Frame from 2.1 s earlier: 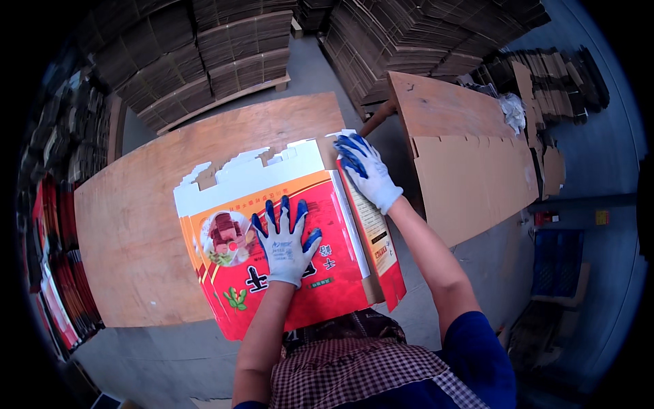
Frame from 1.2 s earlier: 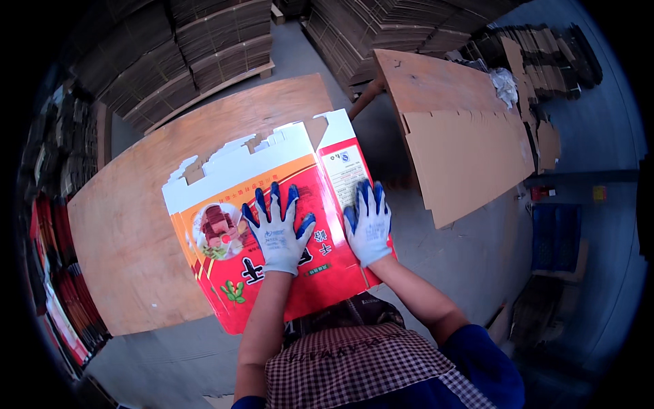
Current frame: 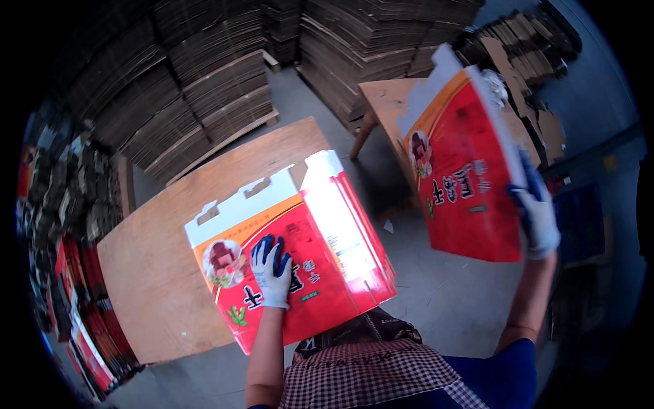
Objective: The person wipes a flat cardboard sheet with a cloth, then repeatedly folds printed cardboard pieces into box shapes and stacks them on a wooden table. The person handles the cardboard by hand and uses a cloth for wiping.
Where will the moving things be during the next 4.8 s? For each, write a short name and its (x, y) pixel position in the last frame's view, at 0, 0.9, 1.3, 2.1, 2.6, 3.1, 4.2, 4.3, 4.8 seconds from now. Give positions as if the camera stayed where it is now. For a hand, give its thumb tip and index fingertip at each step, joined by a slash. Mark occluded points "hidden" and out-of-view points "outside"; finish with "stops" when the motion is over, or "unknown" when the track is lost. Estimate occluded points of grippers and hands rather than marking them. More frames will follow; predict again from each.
red printed cardboard box blank: (468, 169) (290, 266) (296, 257) (288, 260) (287, 262) (292, 256) (258, 275) (258, 275) hidden
red printed cardboard box blank: hidden (469, 168) (469, 168) (469, 168) (469, 168) (469, 168) (408, 193) (359, 214) (293, 267)
left hand: (288, 259)/(279, 243) (222, 286)/(203, 265) (321, 251)/(304, 224) (323, 251)/(309, 230) (321, 250)/(308, 231) (313, 249)/(301, 225) (263, 274)/(257, 255) (239, 276)/(246, 255) (220, 290)/(202, 271)
right hand: (513, 189)/(515, 155) (356, 273)/(359, 247) (391, 240)/(396, 220) (314, 192)/(309, 176) (311, 193)/(310, 177) (383, 257)/(398, 229) (554, 199)/(541, 154) (488, 221)/(485, 174) (360, 278)/(364, 249)

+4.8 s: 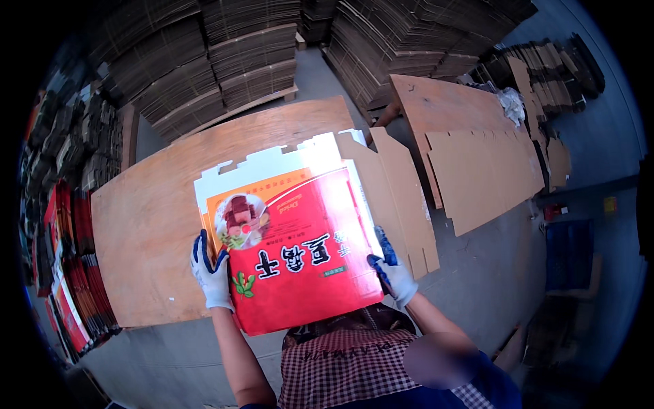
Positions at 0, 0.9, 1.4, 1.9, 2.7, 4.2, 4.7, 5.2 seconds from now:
red printed cardboard box blank: (305, 240) (305, 233) (302, 235) (300, 231) (313, 229) hidden hidden hidden
red printed cardboard box blank: (485, 177) (485, 177) (485, 177) (485, 177) (477, 170) (310, 235) (310, 233) (301, 233)
left hand: (223, 255)/(207, 232) (335, 229)/(322, 203) unknown
right hand: (372, 260)/(378, 232) (387, 178)/(384, 162) (339, 165)/(334, 151) (353, 217)/(350, 194) (443, 220)/(449, 204) (365, 267)/(374, 235) (437, 209)/(433, 204) (343, 164)/(339, 148)

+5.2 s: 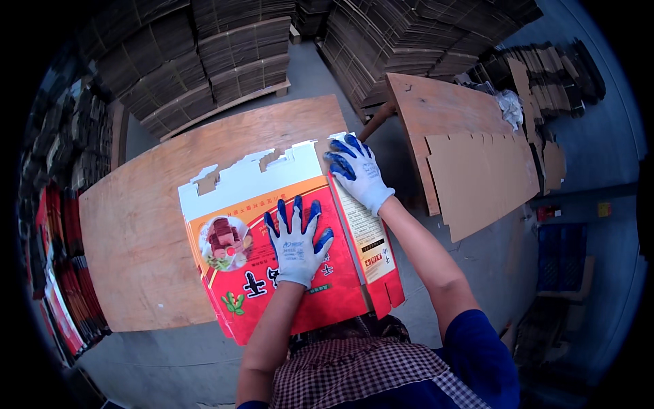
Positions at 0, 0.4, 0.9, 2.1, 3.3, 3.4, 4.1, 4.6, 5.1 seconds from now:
red printed cardboard box blank: (482, 182) (482, 182) (482, 182) (499, 176) (296, 244) (296, 241) (292, 244) (290, 244) (284, 242)
left hand: (329, 238)/(314, 209) (331, 238)/(315, 210) (322, 236)/(312, 207) (279, 257)/(269, 233) (328, 236)/(316, 204) (333, 234)/(320, 202) (333, 238)/(319, 207) unknown
right hand: (334, 171)/(330, 153) (329, 173)/(326, 157) (345, 252)/(343, 227) (553, 201)/(554, 179) (395, 256)/(402, 236) (426, 233)/(431, 219) (341, 171)/(337, 153) (335, 171)/(334, 153) (365, 272)/(370, 249)

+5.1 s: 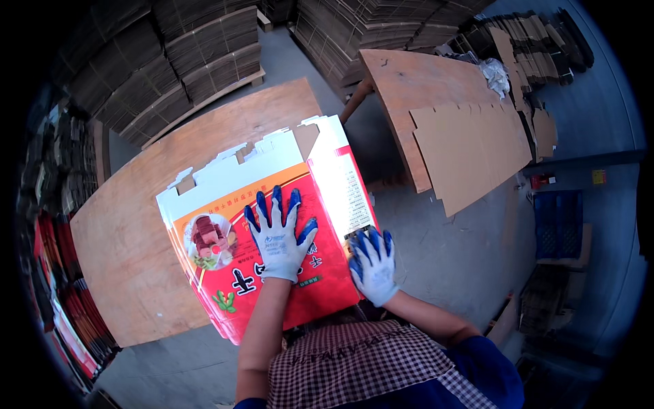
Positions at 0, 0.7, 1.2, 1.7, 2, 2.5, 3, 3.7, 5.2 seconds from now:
red printed cardboard box blank: (470, 153) (474, 146) (479, 149) (380, 193) (285, 245) (294, 241) (292, 238) (288, 234) (278, 232)
left hand: (311, 228)/(294, 196) (298, 230)/(282, 199) (290, 237)/(280, 211) (238, 253)/(235, 229) (218, 264)/(197, 233) (311, 230)/(294, 199) (314, 229)/(297, 200) (316, 233)/(299, 207) (280, 240)/(259, 212)
right hand: (354, 260)/(356, 236) (432, 204)/(444, 180) (493, 183)/(501, 158) (529, 235)/(520, 206) (379, 254)/(378, 234) (366, 264)/(368, 248) (421, 191)/(410, 180) (326, 151)/(320, 130) (426, 199)/(445, 178)

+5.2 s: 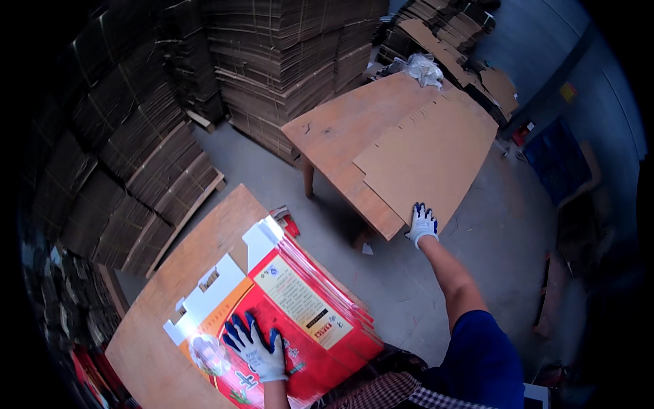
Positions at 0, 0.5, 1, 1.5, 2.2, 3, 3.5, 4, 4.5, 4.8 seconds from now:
red printed cardboard box blank: (427, 162) (409, 175) (317, 295) (282, 327) (282, 325) (290, 322) (289, 322) (277, 323) stops
red printed cardboard box blank: hidden (430, 165) (430, 165) (430, 165) (430, 165) (430, 165) (430, 165) (430, 165) (433, 158) (404, 193)
left hand: (276, 334)/(248, 318) (272, 332)/(252, 317) (232, 342)/(239, 323) (191, 378)/(185, 361) unknown
right hand: (407, 234)/(417, 204) (435, 194)/(431, 171) (525, 257)/(496, 186) (347, 327)/(340, 301) (376, 255)/(366, 251) (270, 267)/(257, 252) (269, 273)/(258, 252) (393, 287)/(409, 255) (418, 221)/(418, 205) (424, 207)/(419, 181)

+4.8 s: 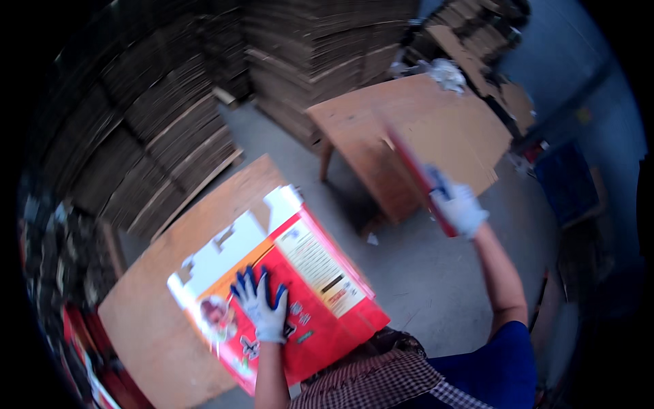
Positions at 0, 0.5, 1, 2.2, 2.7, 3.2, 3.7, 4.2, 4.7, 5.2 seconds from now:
red printed cardboard box blank: (417, 176) (355, 226) (276, 306) (285, 294) (287, 293) (283, 293) (278, 294) (274, 288) stops
red printed cardboard box blank: (462, 138) (462, 138) (462, 138) (462, 138) (462, 138) (462, 138) (462, 138) (449, 149) (455, 143) (422, 161)
left hand: (284, 292)/(265, 274) (262, 315)/(248, 297) (221, 339)/(198, 314) unknown
right hand: (434, 193)/(431, 169) (550, 216)/(519, 150) (362, 300)/(357, 262) (299, 222)/(289, 203) (288, 223)/(280, 204) (322, 290)/(315, 265) (321, 256)/(332, 226) (404, 223)/(421, 190) (425, 207)/(427, 194) (572, 172)/(550, 133)

